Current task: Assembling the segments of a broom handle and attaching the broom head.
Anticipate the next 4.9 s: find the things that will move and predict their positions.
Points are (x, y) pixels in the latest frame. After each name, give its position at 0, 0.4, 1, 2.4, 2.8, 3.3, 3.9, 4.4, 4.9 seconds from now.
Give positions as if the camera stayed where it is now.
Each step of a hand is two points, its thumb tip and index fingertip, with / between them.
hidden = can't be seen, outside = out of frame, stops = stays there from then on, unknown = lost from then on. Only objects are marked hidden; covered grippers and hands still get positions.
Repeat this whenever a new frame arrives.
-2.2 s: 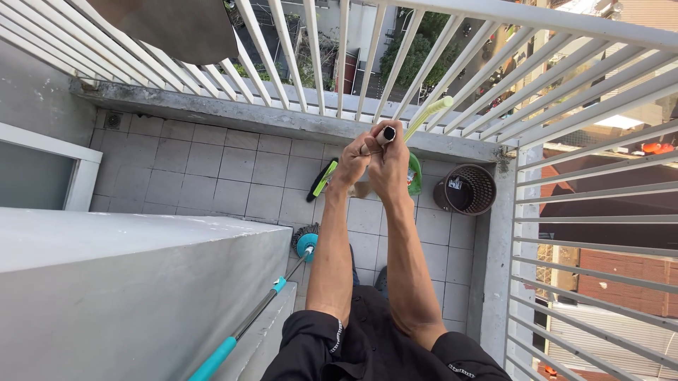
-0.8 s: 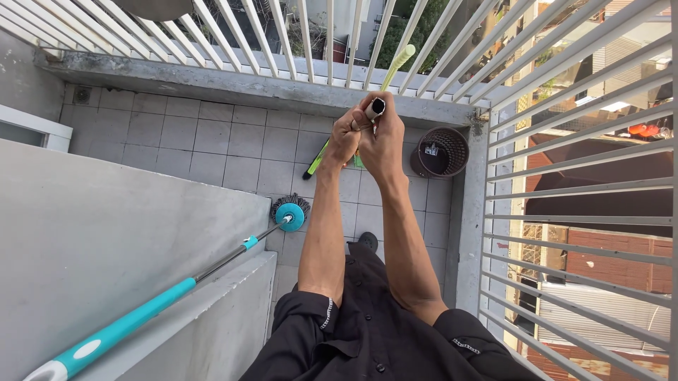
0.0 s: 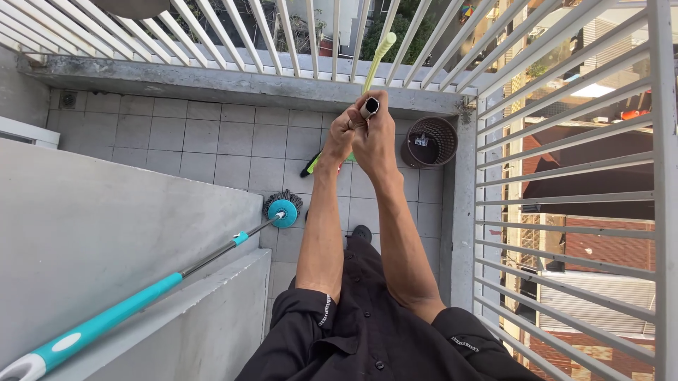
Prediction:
broom with metal handle and green-black head: (353, 123) (361, 137) (356, 164) (385, 177) (409, 158) (431, 163) (439, 171) (429, 203) (420, 227)
red and white snack wrapper: (340, 167) (340, 167) (347, 198) (345, 196) (345, 196) (345, 196) (360, 200) hidden hidden
left hand: (363, 115)/(368, 103) (371, 131)/(372, 122) (368, 156)/(369, 148) (402, 155)/(402, 150) (416, 145)/(420, 134) (437, 150)/(438, 147) (441, 152)/(442, 136) (432, 176)/(433, 172) (425, 197)/(425, 201)
right hand: (353, 107)/(362, 103) (363, 129)/(370, 123) (359, 154)/(367, 151) (418, 139)/(417, 151) (440, 122)/(437, 135) (468, 122)/(463, 134) (471, 131)/(466, 144) (455, 161)/(455, 176) (450, 193)/(453, 206)

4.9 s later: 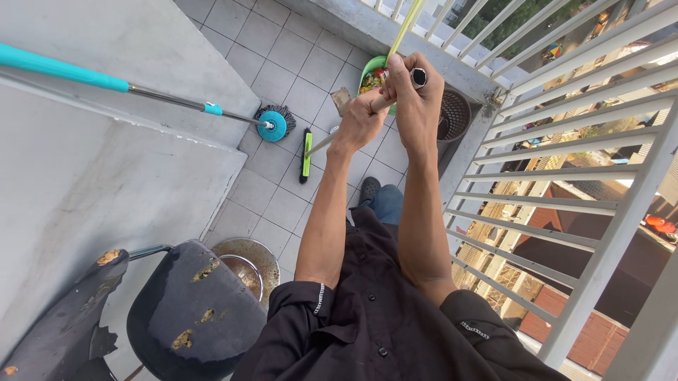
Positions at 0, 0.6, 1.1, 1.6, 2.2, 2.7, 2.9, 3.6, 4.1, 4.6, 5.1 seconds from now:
broom with metal handle and green-black head: (363, 114) (375, 93) (414, 69) (444, 59) (455, 52) (436, 65) (424, 82) (422, 82) (452, 43) (466, 21) (472, 9)
red and white snack wrapper: hidden (370, 129) (370, 129) (383, 117) (402, 107) (419, 115) (419, 115) (419, 115) (440, 97) (454, 79) (469, 58)
left hand: (387, 99)/(386, 107) (398, 86)/(393, 93) (433, 63)/(425, 74) (460, 46)/(456, 49) (462, 38)/(456, 50) (441, 54)/(437, 63) (430, 69)/(427, 77) (427, 68)/(423, 77) (449, 38)/(446, 48) (458, 11)/(453, 27) (472, 5)/(462, 18)
right hand: (397, 55)/(396, 81) (396, 30)/(402, 57) outside/(439, 28) outside/(473, 17) outside/(487, 14) outside/(467, 24) (439, 18)/(450, 42) (434, 22)/(447, 44) outside/(470, 4) outside outside

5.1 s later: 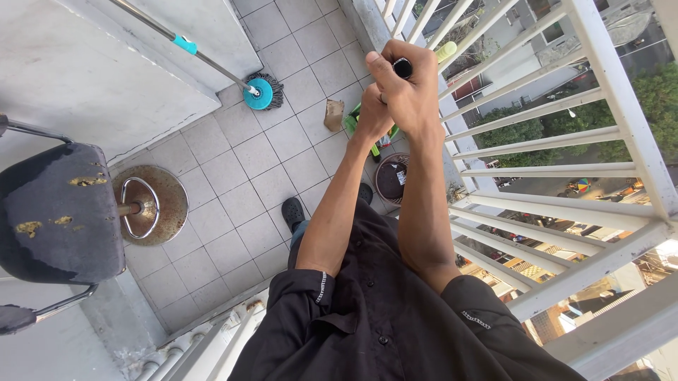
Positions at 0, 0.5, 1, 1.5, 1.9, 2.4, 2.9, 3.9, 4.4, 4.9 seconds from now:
broom with metal handle and green-black head: (385, 97) (400, 90) (391, 82) (366, 45) (340, 32) (332, 39) (321, 51) (287, 126) (276, 119) (292, 73)
brown cardboard scrap: (334, 115) (334, 115) (338, 108) (333, 111) (329, 114) (323, 100) stops
left hand: (407, 96)/(398, 101) (418, 82)/(412, 89) (406, 77)/(404, 82) (386, 48)/(381, 56) (362, 41)/(357, 51) (355, 54)/(344, 63) (346, 68)/(346, 73) (312, 133)/(311, 135) (306, 130)/(301, 128) (314, 95)/(315, 96)
right hand: (372, 57)/(383, 77) (403, 34)/(409, 63) (409, 15)/(410, 50) outside/(384, 6) outside outside/(339, 8) outside/(329, 22) (285, 94)/(285, 112) (273, 89)/(275, 105) (294, 34)/(294, 55)

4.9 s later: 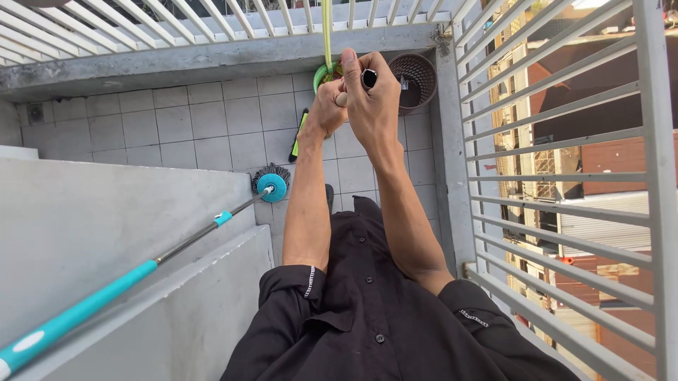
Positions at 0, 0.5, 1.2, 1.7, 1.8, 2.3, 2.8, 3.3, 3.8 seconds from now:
broom with metal handle and green-black head: (342, 99) (320, 82) (319, 90) (325, 102) (328, 103) (349, 95) (325, 92) (306, 89) (300, 85)
brown cardboard scrap: (314, 125) (314, 125) (314, 125) (314, 125) (314, 125) (314, 125) (314, 125) (293, 127) (283, 131)
left hand: (353, 99)/(353, 98) (336, 85)/(339, 82) (343, 107)/(347, 98) (349, 116)/(343, 112) (353, 115)/(347, 113) (371, 100)/(364, 108) (348, 87)/(346, 86) (334, 81)/(331, 84) (327, 76)/(324, 80)
right hand: (346, 56)/(348, 76) (322, 33)/(325, 57) (321, 42)/(330, 60) (328, 51)/(340, 66) (331, 50)/(341, 65) (341, 45)/(348, 62) (315, 43)/(324, 60) (293, 45)/(300, 57) (286, 40)/(295, 54)

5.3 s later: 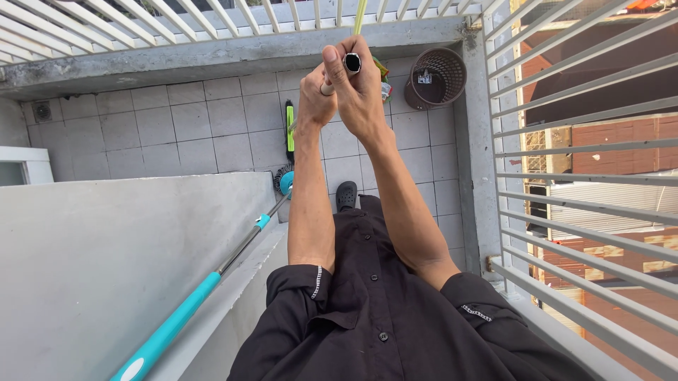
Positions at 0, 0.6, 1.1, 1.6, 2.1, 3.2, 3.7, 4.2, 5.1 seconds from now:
broom with metal handle and green-black head: (326, 89) (305, 78) (333, 81) (362, 94) (387, 114) (304, 95) (315, 90) (325, 88) (299, 80)
brown cardboard scrap: hidden (304, 133) (304, 133) (304, 133) (327, 145) (323, 123) stops
left hand: (342, 66)/(340, 77) (328, 60)/(325, 67) (354, 68)/(350, 74) (374, 79)/(372, 86) (394, 85)/(393, 95) (326, 82)/(319, 88) (340, 79)/(333, 85) (350, 75)/(342, 80) (308, 60)/(308, 63)
right hand: (330, 53)/(333, 63) (297, 35)/(309, 45) (331, 36)/(342, 48) (363, 56)/(372, 64) (403, 89)/(402, 92) (288, 67)/(309, 85) (297, 58)/(318, 78) (306, 51)/(326, 75) (267, 33)/(294, 48)

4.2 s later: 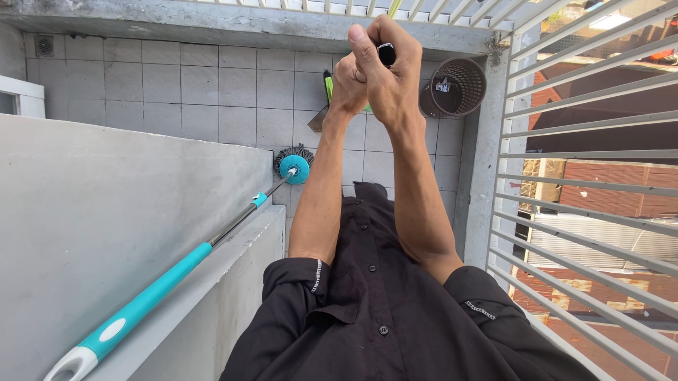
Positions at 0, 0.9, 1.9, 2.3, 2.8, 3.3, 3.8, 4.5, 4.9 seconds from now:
broom with metal handle and green-black head: (359, 74) (335, 60) (355, 46) (362, 46) (357, 47) (340, 59) (343, 45) (357, 36) (353, 55)
left hand: (384, 66)/(375, 71) (345, 42)/(344, 45) (354, 23)/(350, 36) (364, 20)/(359, 40) (360, 22)/(348, 32) (340, 37)/(330, 45) (344, 26)/(345, 46) (357, 18)/(357, 36) (354, 31)/(345, 44)
right hand: (356, 30)/(369, 59) (319, 2)/(342, 25) (341, 1)/(358, 14) (348, 9)/(365, 18) outside/(342, 7) (319, 15)/(321, 24) outside/(324, 9) outside (335, 10)/(348, 27)

